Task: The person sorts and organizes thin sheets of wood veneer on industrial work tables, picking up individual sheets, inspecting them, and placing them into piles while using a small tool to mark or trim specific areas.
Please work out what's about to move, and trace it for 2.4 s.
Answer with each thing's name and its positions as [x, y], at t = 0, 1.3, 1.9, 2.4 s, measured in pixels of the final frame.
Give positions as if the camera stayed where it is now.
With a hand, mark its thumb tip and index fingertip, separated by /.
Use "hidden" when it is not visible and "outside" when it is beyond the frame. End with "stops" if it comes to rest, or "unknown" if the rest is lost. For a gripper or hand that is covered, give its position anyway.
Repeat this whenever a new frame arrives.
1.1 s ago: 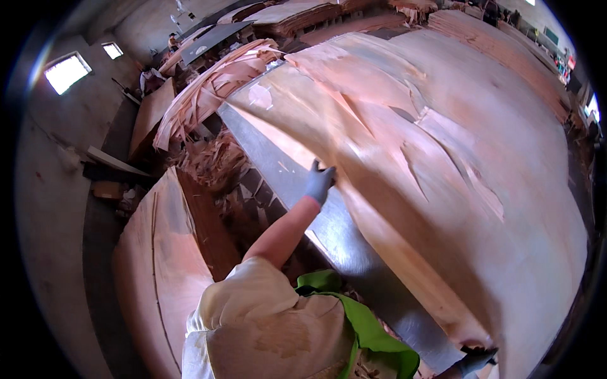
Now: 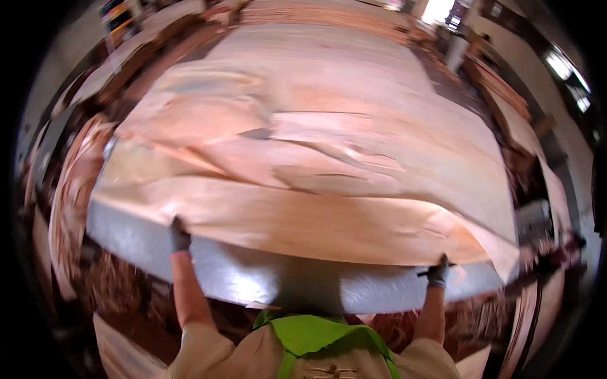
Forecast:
long pale veneer sheet: [303, 226] [286, 274] [279, 245] [279, 245]
torn pink veneer piece with knot: [327, 131] [327, 131] [323, 138] [368, 144]
small dark trimming knife: [434, 270] [398, 305] [390, 230] [387, 313]
left hand: [180, 211]/[185, 208] [160, 212]/[159, 217] [276, 155]/[278, 139] [347, 127]/[345, 127]
right hand: [449, 256]/[447, 252] [406, 290]/[398, 297] [384, 228]/[386, 236] [385, 311]/[385, 315]

